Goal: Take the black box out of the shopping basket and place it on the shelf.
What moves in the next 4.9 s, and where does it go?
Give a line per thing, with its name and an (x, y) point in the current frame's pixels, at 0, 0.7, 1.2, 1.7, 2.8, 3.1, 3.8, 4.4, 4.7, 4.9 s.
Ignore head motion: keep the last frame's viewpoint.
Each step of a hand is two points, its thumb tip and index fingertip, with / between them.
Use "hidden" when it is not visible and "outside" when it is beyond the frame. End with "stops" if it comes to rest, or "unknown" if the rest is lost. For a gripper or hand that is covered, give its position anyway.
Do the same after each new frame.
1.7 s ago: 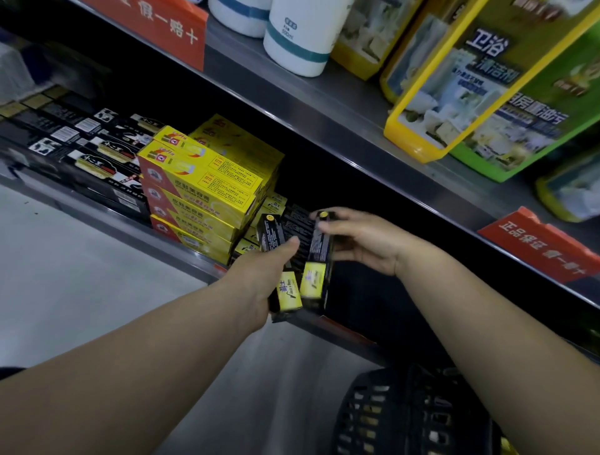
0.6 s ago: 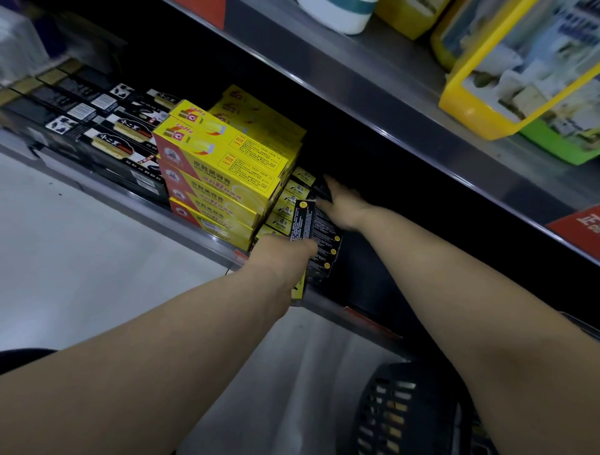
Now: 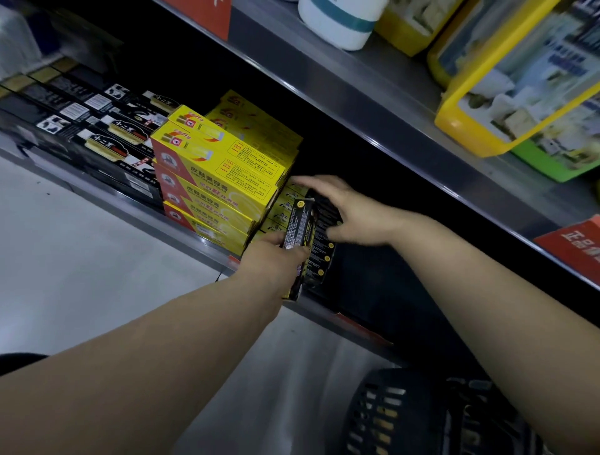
black and yellow box: (297, 246) (325, 182) (318, 189) hidden hidden hidden hidden hidden hidden hidden
left hand: (307, 238)/(283, 226) (319, 244)/(314, 232) (348, 251)/(356, 247) (572, 430)/(579, 422) outside outside outside outside outside outside
right hand: (323, 234)/(291, 181) (345, 184)/(339, 171) (331, 214)/(328, 194) (559, 398)/(542, 392) outside outside outside outside outside outside

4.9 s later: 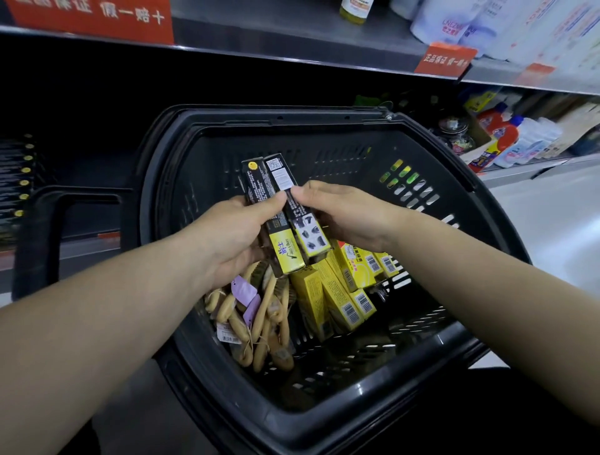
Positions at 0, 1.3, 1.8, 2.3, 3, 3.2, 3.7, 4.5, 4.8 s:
black and yellow box: (271, 217) (272, 227) (264, 244) (265, 247) (240, 209) (197, 193) outside outside outside
black and yellow box: (296, 207) (298, 227) (288, 251) (289, 253) (269, 199) (231, 179) (14, 192) outside outside
black and yellow box: hidden hidden hidden hidden (278, 174) (230, 149) outside outside outside
left hand: (287, 195)/(290, 196) (304, 204)/(304, 213) (302, 240)/(297, 235) (303, 242)/(294, 236) (270, 170)/(264, 170) (225, 142)/(230, 148) (4, 148)/(31, 156) outside outside
right hand: (288, 191)/(282, 210) (285, 164)/(264, 200) (381, 304)/(383, 294) (387, 281)/(397, 276) (270, 128)/(256, 159) (224, 114)/(220, 142) (56, 61)/(48, 123) outside outside

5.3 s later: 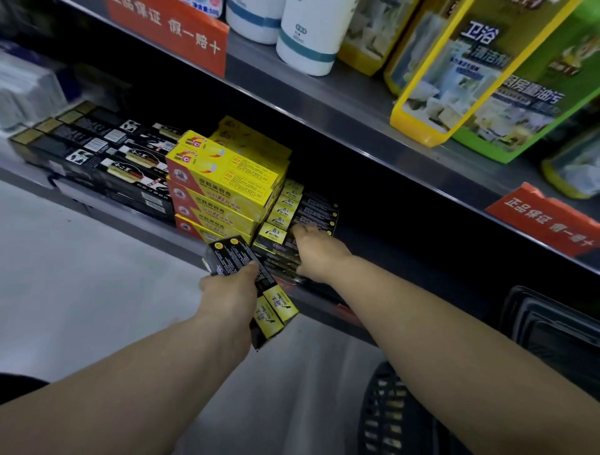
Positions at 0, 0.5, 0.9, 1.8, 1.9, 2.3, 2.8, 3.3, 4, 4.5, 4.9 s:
black and yellow box: (245, 293) (257, 290) (296, 283) (272, 282) (272, 282) (283, 275) (321, 233) (294, 247) (294, 246) (294, 246) hidden
black and yellow box: (264, 280) (280, 278) (321, 277) (301, 220) (300, 224) (299, 235) (300, 229) (302, 223) (302, 223) hidden hidden
left hand: (254, 257)/(236, 270) (275, 258)/(268, 265) (323, 249)/(320, 263) (265, 241)/(264, 256) (265, 241)/(264, 256) (277, 240)/(277, 257) (280, 220)/(282, 230) (299, 264)/(293, 254) (435, 312)/(436, 288) outside outside
right hand: (302, 265)/(294, 229) (283, 223)/(290, 223) (317, 242)/(312, 211) (317, 227)/(313, 218) (309, 236)/(309, 220) (306, 261)/(304, 220) (326, 248)/(332, 227) (311, 228)/(308, 208) (438, 269)/(430, 262) outside (538, 432)/(538, 390)

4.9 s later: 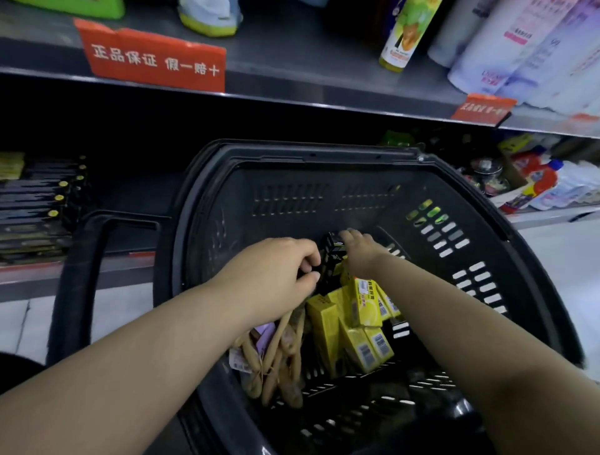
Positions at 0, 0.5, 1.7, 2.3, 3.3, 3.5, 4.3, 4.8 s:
black and yellow box: hidden (322, 256) (300, 261) (285, 257) (278, 242) (282, 242) (279, 238) (265, 231)
black and yellow box: hidden hidden hidden hidden (308, 232) (311, 231) (302, 231) (313, 206)
left hand: (321, 268)/(327, 259) (306, 265)/(312, 266) (327, 243)/(327, 255) (304, 244)/(300, 248) (320, 235)/(313, 238) (319, 231)/(303, 229) (301, 210)/(304, 222) (279, 195)/(280, 215)
right hand: (346, 259)/(342, 229) (344, 268)/(344, 247) (320, 231)/(292, 193) (335, 283)/(330, 262) (301, 197)/(285, 200) (290, 203)/(280, 211) (298, 185)/(276, 205) (330, 245)/(314, 222)

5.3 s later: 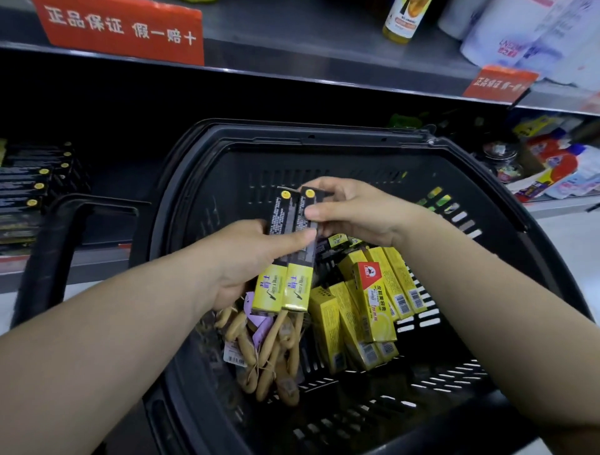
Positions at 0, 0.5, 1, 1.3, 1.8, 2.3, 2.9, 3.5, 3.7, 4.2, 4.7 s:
black and yellow box: (276, 250) (257, 240) (258, 237) (265, 230) (259, 228) (245, 225) (246, 220) outside outside outside outside
black and yellow box: (302, 249) (281, 240) (283, 237) (290, 224) (283, 222) (270, 219) (286, 220) outside outside outside outside
black and yellow box: hidden (320, 248) (323, 228) (318, 225) (335, 204) (308, 202) (321, 222) (127, 180) outside outside (0, 151)
left hand: (317, 236)/(313, 240) (307, 235)/(277, 231) (307, 230)/(277, 223) (306, 218)/(293, 211) (298, 209)/(284, 204) (284, 194)/(294, 209) (320, 220)/(317, 213) outside/(13, 192) outside outside outside
right hand: (306, 215)/(291, 201) (349, 242)/(341, 229) (331, 229)/(323, 208) (306, 187)/(283, 189) (318, 191)/(304, 186) (328, 212)/(286, 202) (322, 212)/(298, 147) (142, 125)/(147, 140) outside/(6, 119) outside/(8, 101) (32, 162)/(19, 152)

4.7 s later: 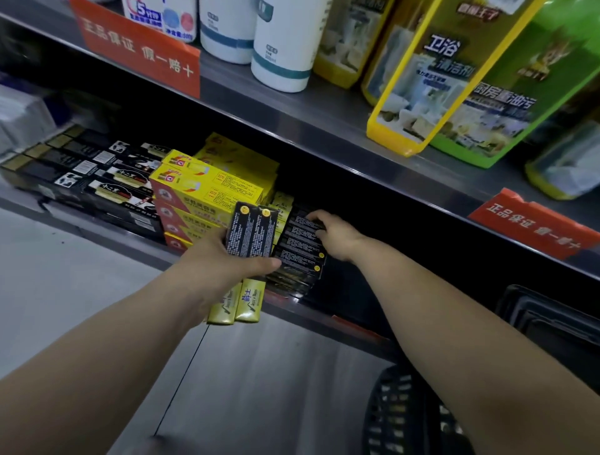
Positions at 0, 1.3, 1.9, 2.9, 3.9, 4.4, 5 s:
black and yellow box: (232, 264) (271, 260) (305, 237) (285, 257) (403, 340) hidden hidden
black and yellow box: (257, 265) (300, 215) hidden hidden hidden hidden hidden
black and yellow box: (510, 415) (510, 415) (510, 415) (510, 415) (510, 415) (503, 411) (548, 422)
left hand: (284, 258)/(261, 239) (294, 239)/(272, 236) (304, 250)/(286, 232) (306, 278)/(305, 274) outside outside outside/(576, 406)
right hand: (317, 230)/(307, 217) (313, 219)/(311, 209) (314, 252)/(308, 231) (319, 223)/(320, 198) (584, 446)/(577, 439) (530, 413)/(550, 412) (575, 423)/(575, 408)

